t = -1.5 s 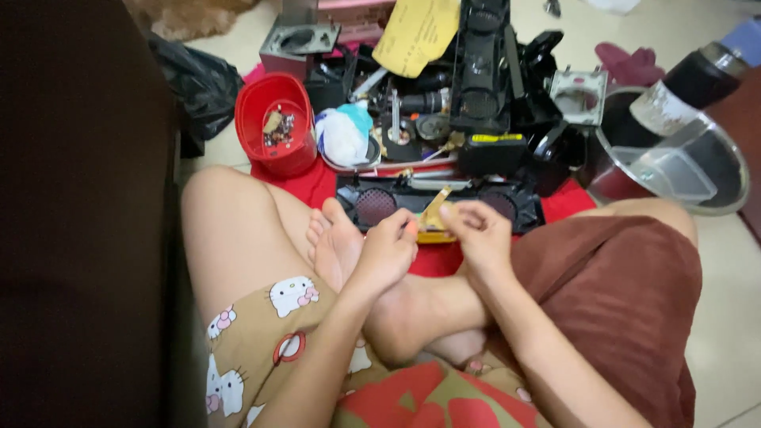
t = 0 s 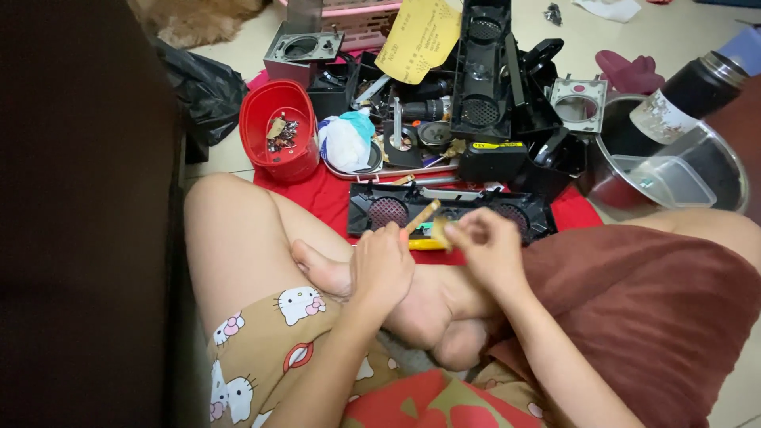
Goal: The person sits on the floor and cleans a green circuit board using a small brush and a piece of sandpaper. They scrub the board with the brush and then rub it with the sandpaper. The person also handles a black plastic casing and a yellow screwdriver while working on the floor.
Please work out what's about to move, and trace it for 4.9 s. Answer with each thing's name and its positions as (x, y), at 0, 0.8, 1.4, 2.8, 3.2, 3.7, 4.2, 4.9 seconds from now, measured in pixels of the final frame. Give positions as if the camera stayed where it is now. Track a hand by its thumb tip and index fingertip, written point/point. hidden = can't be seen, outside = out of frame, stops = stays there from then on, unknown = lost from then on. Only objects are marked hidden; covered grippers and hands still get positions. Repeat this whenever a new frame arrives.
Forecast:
narrow green and tan circuit board: (416, 221) (429, 264) (413, 231) (416, 239) (418, 236) (421, 232) (417, 233) (378, 211)
small piece of yellow sandpaper: (441, 232) (450, 289) (429, 237) (437, 224) (421, 237) (421, 238) (433, 229) (459, 209)
left hand: (401, 232)/(399, 246) (417, 270)/(407, 280) (397, 245)/(406, 266) (401, 245)/(404, 260) (401, 246)/(405, 262) (401, 244)/(405, 263) (400, 242)/(403, 264) (371, 230)/(379, 234)
right hand: (444, 232)/(455, 226) (449, 288)/(469, 283) (431, 236)/(440, 228) (439, 222)/(441, 223) (414, 240)/(421, 253) (417, 239)/(422, 245) (431, 228)/(433, 236) (456, 205)/(449, 222)

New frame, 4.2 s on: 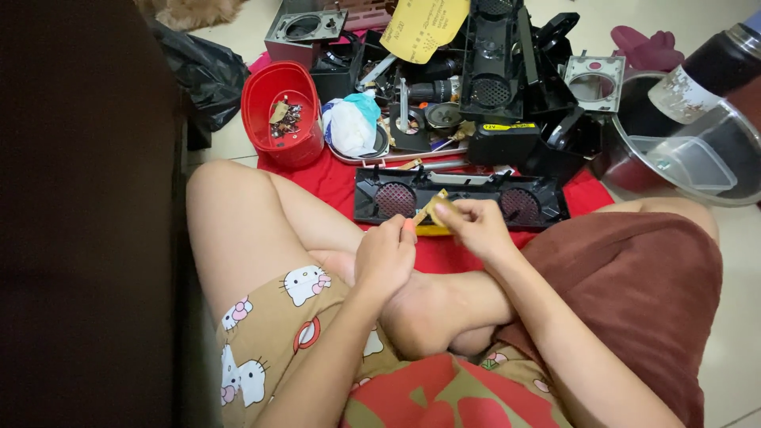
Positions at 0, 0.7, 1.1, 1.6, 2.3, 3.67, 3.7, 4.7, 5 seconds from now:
narrow green and tan circuit board: (424, 213) (384, 192) (405, 196) (421, 213) (427, 210) (427, 208) (427, 208) (418, 203) (406, 198)
small piece of yellow sandpaper: (440, 210) (466, 189) (423, 214) (435, 203) (458, 190) (423, 212) (423, 211) (412, 224) (409, 223)
left hand: (407, 222)/(410, 245) (378, 210)/(386, 215) (394, 219)/(393, 222) (404, 223)/(406, 238) (404, 224)/(407, 240) (405, 221)/(405, 240) (406, 221)/(405, 239) (398, 213)/(402, 236) (390, 213)/(396, 232)
right hand: (438, 209)/(440, 217) (464, 185)/(456, 202) (427, 216)/(427, 223) (441, 202)/(440, 220) (462, 190)/(455, 214) (427, 210)/(437, 234) (427, 209)/(437, 234) (412, 225)/(426, 242) (404, 237)/(416, 247)

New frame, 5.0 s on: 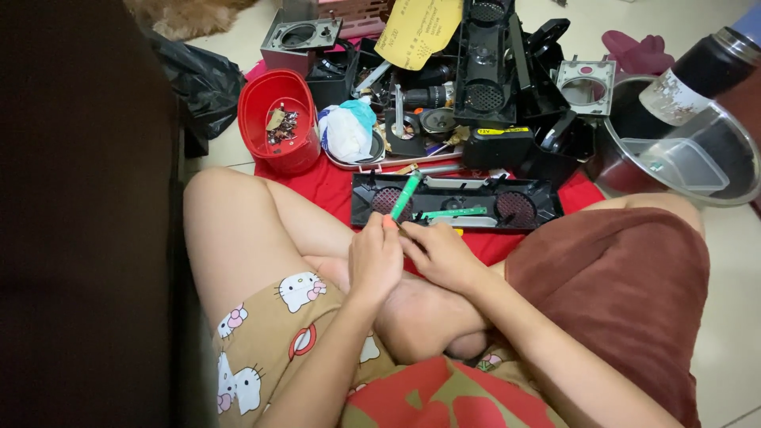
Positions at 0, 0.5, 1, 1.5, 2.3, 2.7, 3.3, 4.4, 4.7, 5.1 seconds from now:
narrow green and tan circuit board: (402, 202) (365, 203) (375, 197) (374, 205) (389, 207) (389, 207) (393, 207) (407, 208) (411, 211) (407, 205)
small piece of yellow sandpaper: (405, 227) (400, 224) (397, 244) (390, 257) (402, 232) (409, 221) (404, 231) (410, 224) (450, 184) (448, 190)
left hand: (386, 218)/(392, 236) (369, 212)/(379, 215) (372, 200)/(390, 206) (360, 201)/(385, 211) (376, 204)/(395, 221) (377, 205)/(394, 222) (384, 214)/(397, 235) (391, 220)/(400, 234) (399, 223)/(412, 233) (393, 212)/(407, 232)
right hand: (400, 241)/(411, 251) (408, 225)/(397, 227) (404, 241)/(413, 252) (395, 250)/(397, 258) (409, 226)/(406, 235) (415, 215)/(411, 228) (403, 232)/(406, 237) (408, 224)/(418, 227) (447, 181)/(453, 196) (449, 183)/(448, 212)

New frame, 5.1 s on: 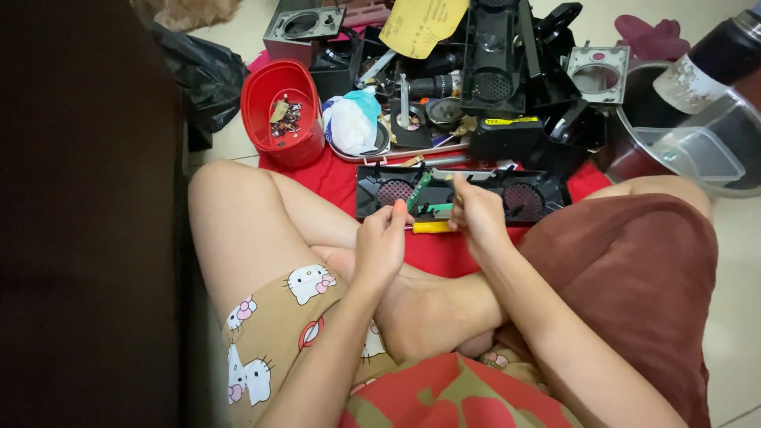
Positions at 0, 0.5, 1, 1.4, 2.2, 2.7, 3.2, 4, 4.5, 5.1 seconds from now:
narrow green and tan circuit board: (413, 197) (431, 203) (423, 193) (363, 184) (364, 178) (379, 174) (380, 176) (378, 174) (373, 181) (372, 178)
small piece of yellow sandpaper: (454, 181) (469, 184) (448, 156) (373, 138) (376, 125) stops
long black plastic speaker casing: (461, 195) (461, 195) (461, 195) (461, 195) (461, 195) (456, 194) (432, 193) (456, 201) (446, 207) (446, 207)
knife with silver handle: (427, 163) (427, 163) (427, 163) (427, 163) (427, 163) (427, 163) (427, 163) (427, 163) (410, 158) (402, 168)
left hand: (399, 205)/(413, 225) (414, 225)/(422, 222) (412, 219)/(417, 209) (371, 206)/(367, 192) (369, 200)/(367, 192) (381, 204)/(380, 193) (380, 201)/(379, 192) (381, 203)/(378, 193) (376, 201)/(375, 194) (370, 201)/(373, 196)
right hand: (456, 173)/(455, 203) (481, 170)/(470, 189) (451, 167)/(453, 171) (379, 156)/(386, 157) (422, 221)/(416, 204) (452, 219)/(446, 209) (424, 216)/(423, 210) (452, 217)/(449, 219) (430, 155)/(426, 152) (413, 176)/(412, 170)

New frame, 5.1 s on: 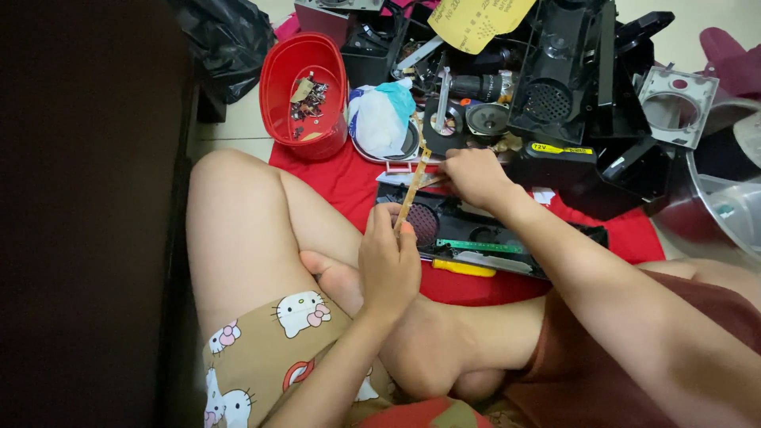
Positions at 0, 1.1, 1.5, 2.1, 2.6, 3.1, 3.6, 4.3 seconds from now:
narrow green and tan circuit board: (410, 195) (411, 198) (410, 198) (413, 200) (409, 195) (413, 190) (415, 192) (441, 206)
long black plastic speaker casing: (486, 233) (486, 233) (486, 233) (486, 233) (486, 233) (490, 228) (483, 218) (507, 217)
knife with silver handle: (442, 180) (452, 188) (452, 183) (448, 93) (430, 86) stops
left hand: (405, 222)/(408, 214) (405, 225)/(407, 217) (405, 229)/(407, 218) (408, 227)/(410, 217) (406, 227)/(407, 215) (411, 221)/(411, 212) (411, 223)/(413, 215) (423, 232)/(425, 223)
right hand: (451, 185)/(450, 178) (469, 201)/(469, 184) (459, 199)/(464, 184) (444, 122)/(455, 119) (473, 253)/(477, 181) (486, 264)/(481, 189) (474, 254)/(472, 176) (495, 250)/(500, 178)

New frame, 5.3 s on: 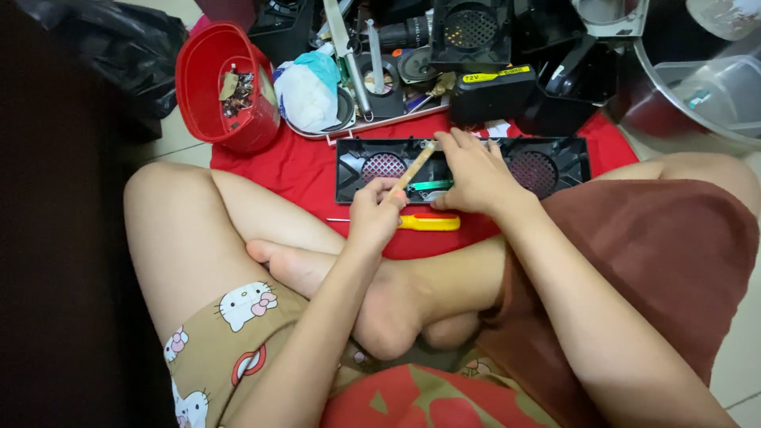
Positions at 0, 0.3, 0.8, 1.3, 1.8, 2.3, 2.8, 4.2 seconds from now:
narrow green and tan circuit board: (408, 175) (411, 185) (423, 173) (428, 167) (435, 165) (443, 145) (452, 152) (437, 184)
left hand: (400, 198)/(403, 186) (406, 192)/(414, 183) (412, 179)/(405, 161) (409, 177)/(405, 160) (401, 171)/(404, 162) (386, 162)/(393, 172) (411, 189)/(398, 180) (413, 196)/(404, 192)
right hand: (441, 210)/(439, 136) (421, 167)/(410, 149) (439, 166)/(437, 177) (442, 162)/(440, 166) (440, 165)/(442, 161) (419, 179)/(419, 155) (459, 169)/(457, 159) (468, 194)/(468, 183)

